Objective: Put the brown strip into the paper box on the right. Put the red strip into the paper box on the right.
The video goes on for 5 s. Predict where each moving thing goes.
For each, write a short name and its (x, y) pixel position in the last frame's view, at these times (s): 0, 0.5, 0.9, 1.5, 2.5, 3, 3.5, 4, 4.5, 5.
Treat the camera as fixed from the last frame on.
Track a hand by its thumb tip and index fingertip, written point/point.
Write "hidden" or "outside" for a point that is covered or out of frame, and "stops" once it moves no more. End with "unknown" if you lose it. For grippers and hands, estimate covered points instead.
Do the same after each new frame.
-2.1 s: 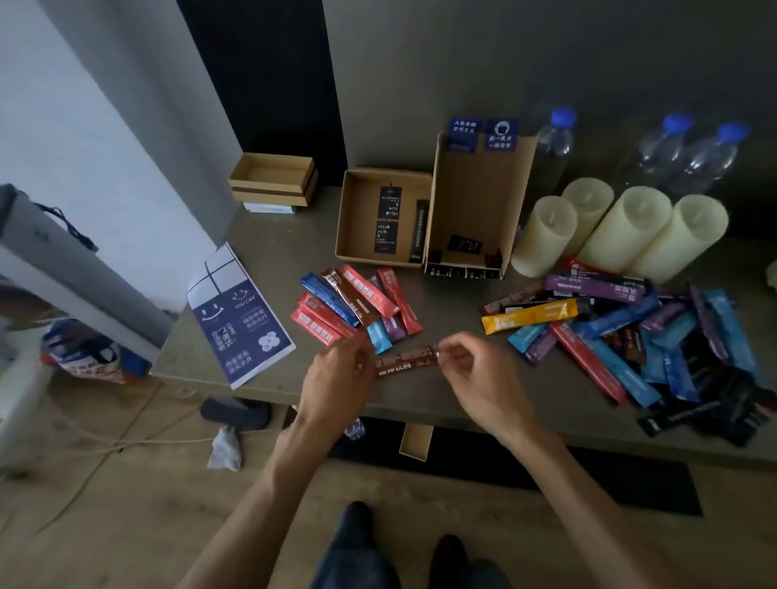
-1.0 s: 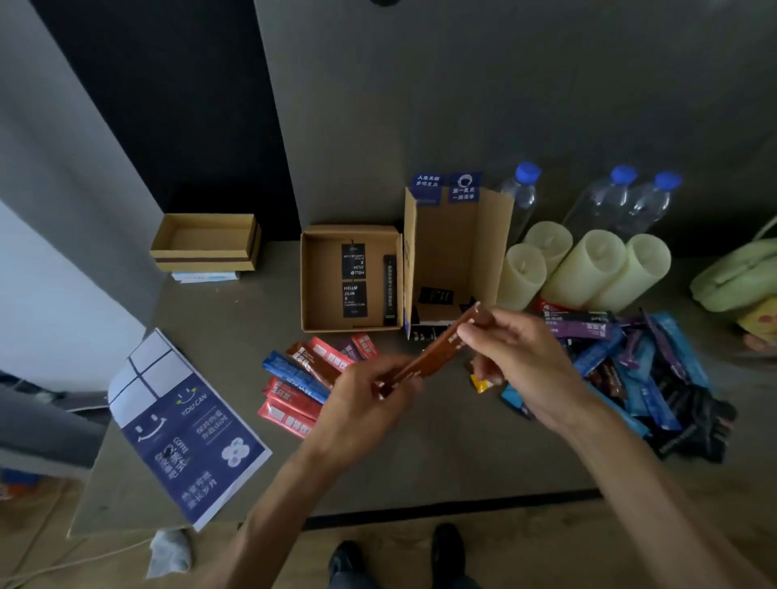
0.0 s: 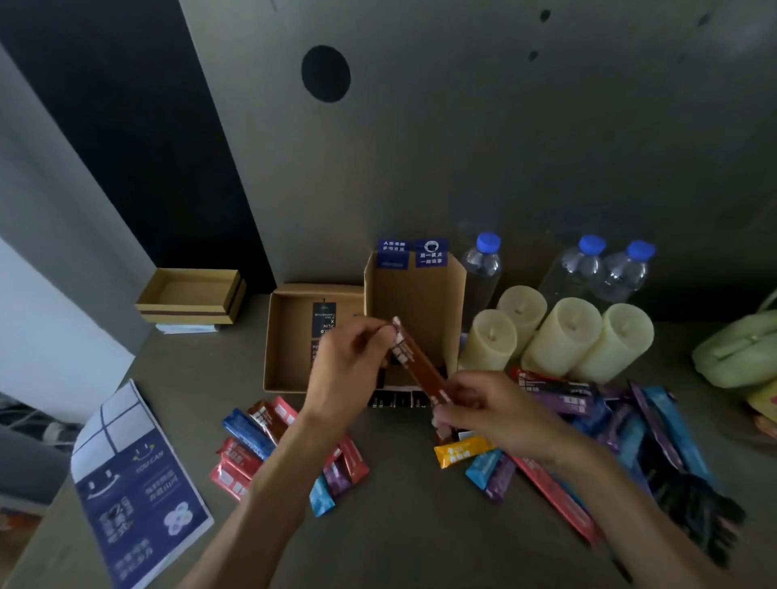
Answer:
brown strip packet: (421, 369) (395, 328) (380, 321) (374, 326) stops
red strip packet: (288, 412) (288, 412) (288, 412) (288, 412) (319, 439) (362, 393) (389, 371) (410, 361) (400, 321) (397, 325)
left hand: (389, 331)/(397, 336) (366, 328)/(367, 314) (368, 336)/(373, 340) (288, 424)/(302, 410) (308, 462)/(307, 401) (358, 438)/(366, 451) (362, 411)/(375, 436) (367, 341)/(369, 331) (356, 363)/(372, 348) (331, 371)/(342, 355)
right hand: (435, 411)/(434, 408) (398, 335)/(393, 336) (394, 333)/(389, 340) (369, 392)/(372, 402) (365, 450)/(352, 437) (378, 360)/(374, 363) (413, 333)/(409, 337) (405, 356)/(405, 366) (395, 320)/(393, 331) (398, 319)/(398, 323)

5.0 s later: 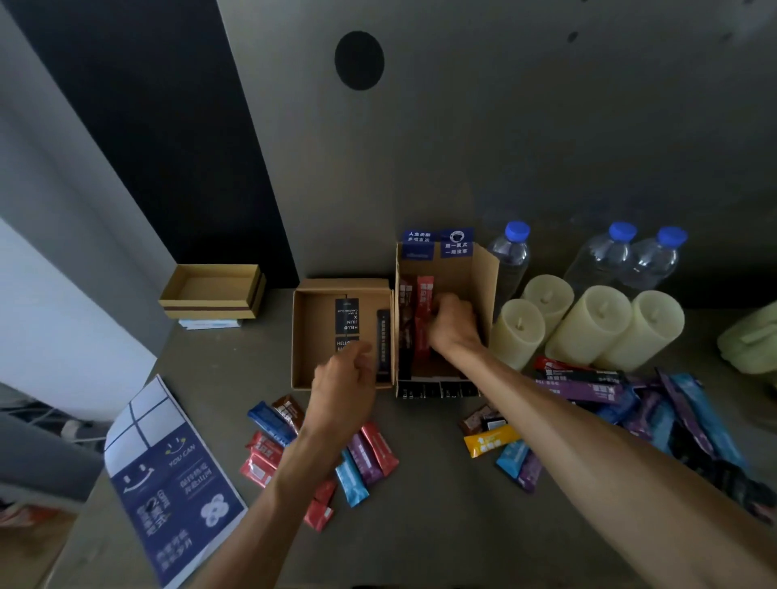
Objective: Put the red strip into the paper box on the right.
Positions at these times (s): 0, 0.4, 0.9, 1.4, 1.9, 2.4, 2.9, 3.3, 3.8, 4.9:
red strip packet: (424, 316) (427, 315) (433, 319) (433, 319) (433, 319) (433, 319) (433, 319) (433, 319) (427, 308) (462, 308)
red strip packet: (378, 447) (378, 447) (361, 427) (369, 445) (418, 439) (448, 301) (446, 292) (446, 312) (443, 302) (462, 313)
yellow strip packet: (493, 440) (493, 440) (493, 440) (493, 440) (493, 440) (493, 440) (493, 440) (493, 440) (493, 440) (535, 426)
left hand: (363, 362)/(372, 346) (297, 419)/(314, 411) (326, 460)/(325, 416) (342, 410)/(349, 417) (399, 385)/(405, 395) (390, 368)/(391, 348) (434, 402)/(443, 359) (422, 281)/(429, 269) (432, 269)/(446, 291) (426, 311)/(446, 301)
right hand: (424, 310)/(423, 314) (434, 312)/(439, 311) (366, 447)/(377, 435) (391, 466)/(395, 455) (420, 457)/(421, 463) (438, 325)/(435, 325) (439, 315)/(437, 315) (441, 341)/(444, 335) (441, 336)/(447, 316) (540, 433)/(533, 431)

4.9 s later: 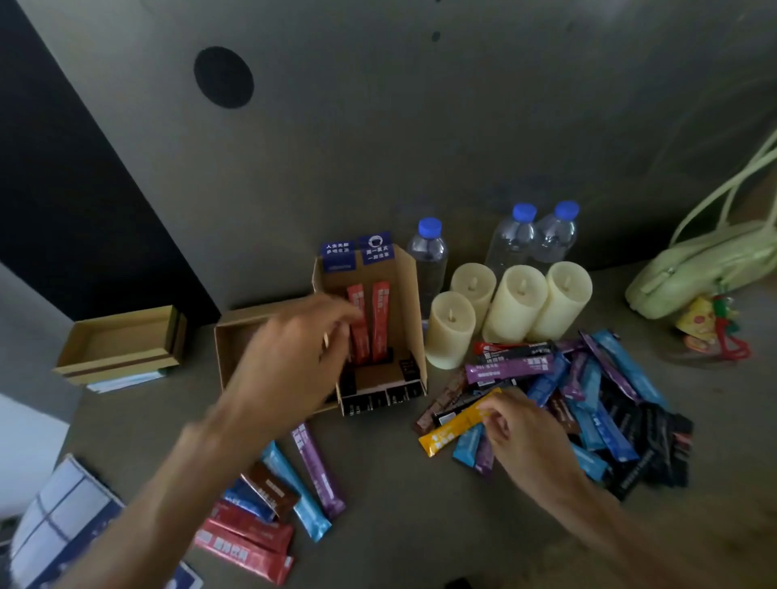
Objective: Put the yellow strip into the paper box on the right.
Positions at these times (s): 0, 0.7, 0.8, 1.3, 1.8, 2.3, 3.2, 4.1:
yellow strip packet: (461, 423) (477, 434) (475, 420) (423, 413) (411, 438) (394, 411) (398, 344) (401, 315)
left hand: (344, 327)/(363, 313) (431, 438)/(436, 431) (430, 430)/(435, 436) (394, 376)/(398, 388) (393, 361)/(384, 366) (373, 341)/(376, 352) (388, 316)/(394, 324) (391, 318)/(395, 299)
right hand: (485, 418)/(478, 417) (475, 400)/(473, 407) (472, 372)/(470, 367) (427, 414)/(421, 393) (409, 394)/(387, 410) (393, 421)/(386, 425) (433, 407)/(427, 400) (487, 416)/(478, 415)

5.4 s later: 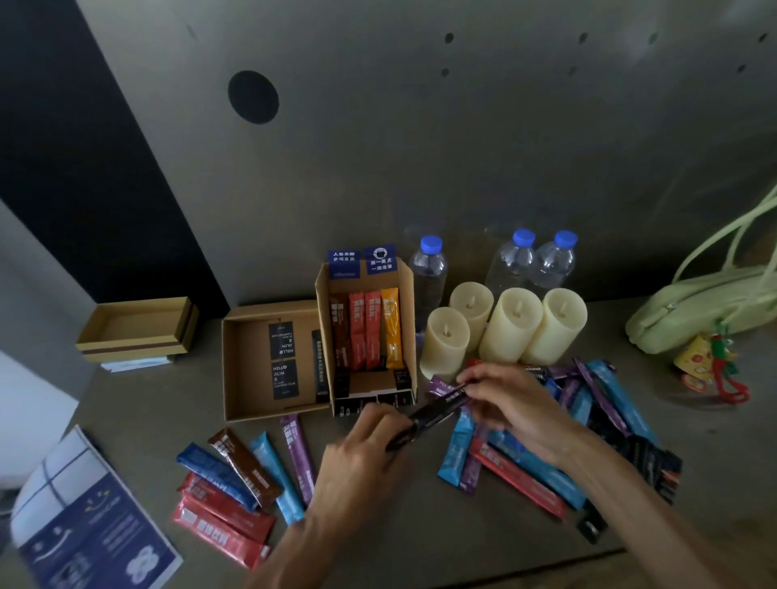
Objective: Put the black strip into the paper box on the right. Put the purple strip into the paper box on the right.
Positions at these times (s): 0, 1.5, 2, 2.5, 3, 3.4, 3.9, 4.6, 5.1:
black strip packet: (430, 415) (395, 380) (395, 329) stops
purple strip packet: (442, 389) (442, 389) (442, 389) (442, 389) (463, 390) (460, 404) (443, 397) (384, 331) (378, 326)
left hand: (415, 450)/(410, 426) (387, 373)/(389, 373) (387, 324)/(391, 319) (392, 327)/(392, 330) (394, 409)/(397, 414) (435, 424)/(440, 416) (430, 438)/(431, 438) (382, 365)/(387, 365) (375, 353)/(377, 347)
right hand: (465, 391)/(457, 391) (411, 432)/(414, 431) (465, 459)/(460, 458) (483, 435)/(477, 434) (484, 406)/(486, 407) (465, 405)/(465, 403) (461, 371)/(452, 372) (454, 364)/(451, 357) (481, 434)/(480, 422)

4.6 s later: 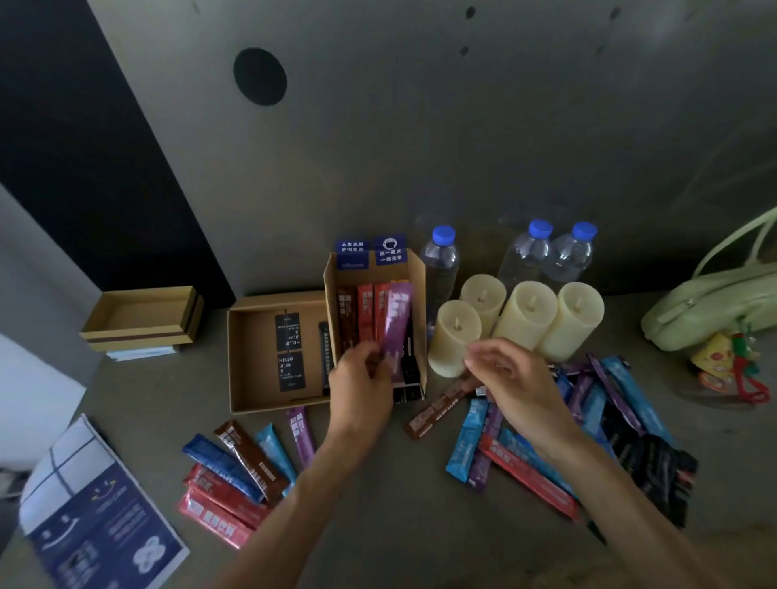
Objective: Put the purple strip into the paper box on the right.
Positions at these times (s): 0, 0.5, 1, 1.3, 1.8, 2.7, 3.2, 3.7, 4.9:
purple strip packet: (396, 325) (385, 320) (388, 312) (385, 319) stops
black strip packet: (516, 387) (516, 387) (516, 387) (508, 388) (507, 395) (419, 403) (415, 401) (409, 398) (348, 322)
left hand: (391, 359)/(396, 358) (383, 345)/(385, 339) (386, 339)/(390, 334) (395, 345)/(395, 345) (467, 406)/(460, 398) (388, 381)/(389, 396) (371, 382)/(372, 397) (370, 365)/(364, 390) (330, 353)/(334, 354)
right hand: (467, 360)/(463, 352) (492, 430)/(491, 418) (516, 407)/(504, 406) (514, 402)/(507, 381) (513, 406)/(521, 404) (455, 419)/(448, 419) (456, 400)/(463, 423) (448, 414)/(449, 438) (354, 341)/(353, 348)

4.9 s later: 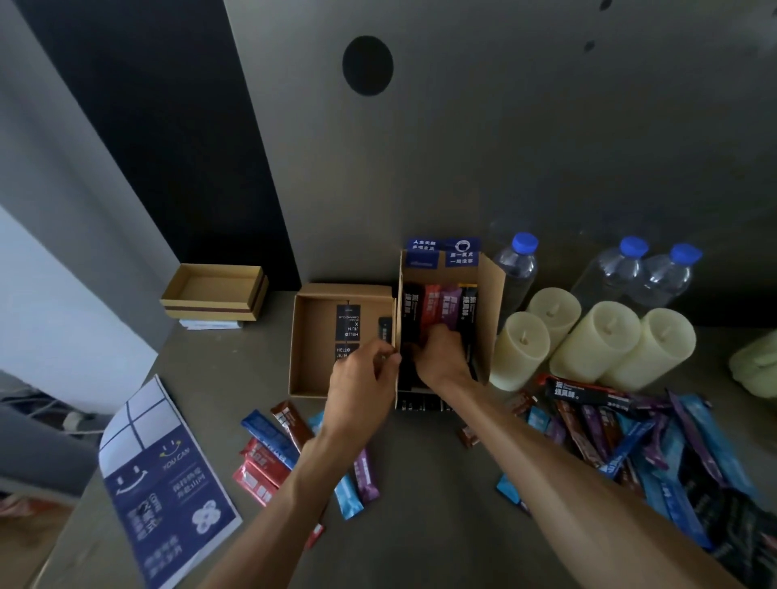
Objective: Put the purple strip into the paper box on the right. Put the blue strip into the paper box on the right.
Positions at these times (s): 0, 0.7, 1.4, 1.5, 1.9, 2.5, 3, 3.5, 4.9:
brown strip packet: (294, 426) (294, 426) (300, 443) (301, 441) (331, 416) (390, 409) (419, 392) (403, 402) (429, 320)
left hand: (395, 352)/(398, 353) (243, 417)/(242, 410) (268, 415)/(262, 419) (269, 409)/(262, 414) (304, 373)/(309, 370) (332, 394)/(349, 402) (390, 445)/(399, 420) (402, 387)/(403, 378) (364, 383)/(373, 382)
right hand: (412, 341)/(410, 347) (382, 419)/(384, 440) (315, 463)/(318, 447) (324, 455)/(321, 452) (352, 446)/(340, 448) (436, 410)/(430, 397) (454, 357)/(453, 344) (414, 443)/(412, 444) (433, 347)/(429, 348)

